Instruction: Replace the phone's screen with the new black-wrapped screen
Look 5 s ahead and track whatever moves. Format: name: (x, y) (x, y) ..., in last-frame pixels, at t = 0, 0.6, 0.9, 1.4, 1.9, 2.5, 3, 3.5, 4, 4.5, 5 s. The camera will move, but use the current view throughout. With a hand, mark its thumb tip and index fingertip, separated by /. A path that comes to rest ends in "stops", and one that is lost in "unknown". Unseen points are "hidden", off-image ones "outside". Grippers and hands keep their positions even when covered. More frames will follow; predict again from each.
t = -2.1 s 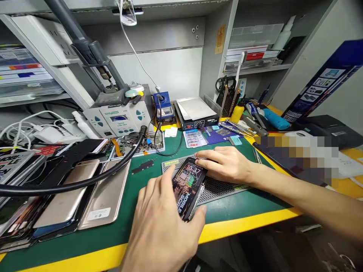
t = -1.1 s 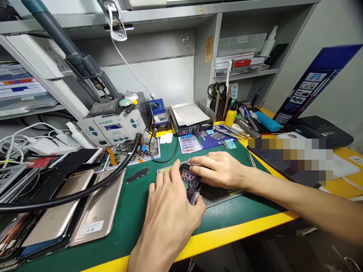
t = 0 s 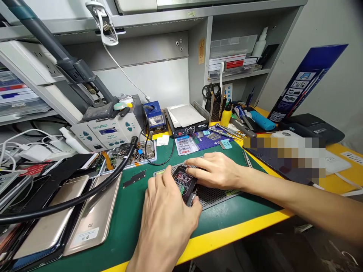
black-wrapped replacement phone screen: (184, 185) (183, 184) (183, 184) (183, 185) (184, 185) (184, 189) (180, 192) (170, 205) stops
left hand: (189, 193)/(170, 168) (189, 193)/(166, 168) (189, 193)/(167, 168) (189, 193)/(166, 168) (189, 193)/(167, 168) (197, 201)/(179, 176) (212, 243)/(200, 199) (159, 241)/(145, 206) (159, 237)/(146, 204) (161, 237)/(146, 203) (160, 237)/(144, 201)

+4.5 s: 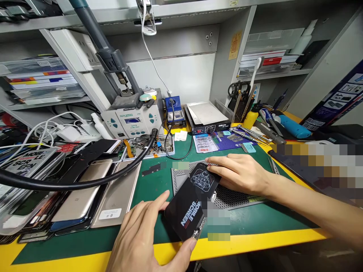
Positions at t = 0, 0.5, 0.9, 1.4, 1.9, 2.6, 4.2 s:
black-wrapped replacement phone screen: (192, 202) (192, 201) (192, 202) (192, 201) (192, 201) (192, 201) (189, 194)
opened phone body: (199, 226) (200, 225) (199, 226) (200, 225) (199, 225) (200, 225) (198, 207)
left hand: (181, 230)/(169, 194) (180, 230)/(167, 192) (180, 228)/(166, 191) (181, 231)/(164, 192) (182, 230)/(165, 190) (182, 230)/(163, 190) (173, 220)/(152, 191)

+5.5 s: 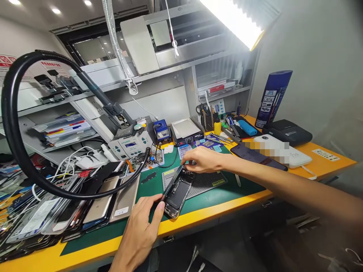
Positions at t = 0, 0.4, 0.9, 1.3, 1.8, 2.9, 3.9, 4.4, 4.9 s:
black-wrapped replacement phone screen: (171, 184) (171, 185) (166, 188) (162, 187) (161, 182) (163, 181) stops
left hand: (162, 204)/(164, 197) (162, 207)/(162, 199) (158, 205)/(160, 198) (155, 201)/(157, 195) (155, 196)/(157, 191) (155, 195)/(158, 189) (155, 195)/(157, 188) stops
right hand: (185, 171)/(183, 166) (185, 171)/(181, 165) (183, 170)/(179, 164) (178, 167)/(175, 162) (174, 165)/(175, 163) (179, 162)/(173, 160) (189, 159)/(189, 161) (186, 159)/(186, 162) (183, 191)/(179, 192)

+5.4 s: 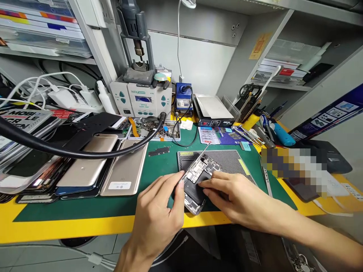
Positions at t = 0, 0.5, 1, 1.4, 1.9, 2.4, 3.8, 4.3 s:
opened phone body: (199, 184) (199, 185) (205, 183) (202, 187) (198, 192) (201, 185) (199, 184) (196, 187)
right hand: (208, 192)/(199, 192) (200, 189)/(192, 184) (195, 189)/(195, 185) (188, 178)/(193, 202) (187, 174)/(193, 198) (195, 179)/(191, 184) (206, 205)/(189, 190) (209, 175)/(207, 175)

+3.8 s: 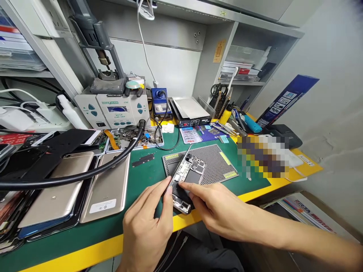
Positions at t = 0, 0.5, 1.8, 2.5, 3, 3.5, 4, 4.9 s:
black-wrapped replacement phone screen: (179, 167) (181, 168) (181, 171) (178, 171) (174, 172) (172, 171) (172, 169) (167, 171)
left hand: (170, 191)/(174, 180) (171, 193)/(176, 182) (170, 192)/(176, 179) (169, 191)/(174, 178) (168, 189)/(170, 176) (168, 186)/(169, 174) (167, 186)/(167, 174) (162, 183)/(162, 173)
right hand: (196, 202)/(178, 192) (195, 173)/(194, 173) (184, 173)/(193, 174) (189, 176)/(185, 177) (189, 175)/(186, 178) (188, 176)/(186, 175) (188, 178)/(184, 174) (189, 171)/(185, 168)

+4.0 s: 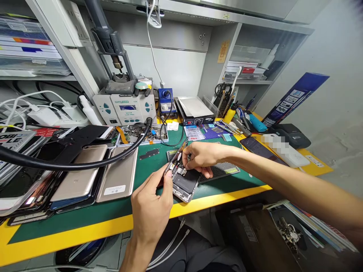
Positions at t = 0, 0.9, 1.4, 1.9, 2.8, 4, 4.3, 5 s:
black-wrapped replacement phone screen: (174, 161) (170, 162) (147, 169) (121, 177) hidden (158, 158) stops
opened phone body: (186, 180) (186, 180) (186, 180) (185, 181) (191, 167) stops
right hand: (189, 170)/(186, 167) (191, 163)/(187, 161) (219, 173)/(198, 152) (204, 183)/(182, 170) (201, 152)/(204, 151) (194, 155)/(197, 152) (195, 153)/(198, 150) (202, 155)/(202, 150)

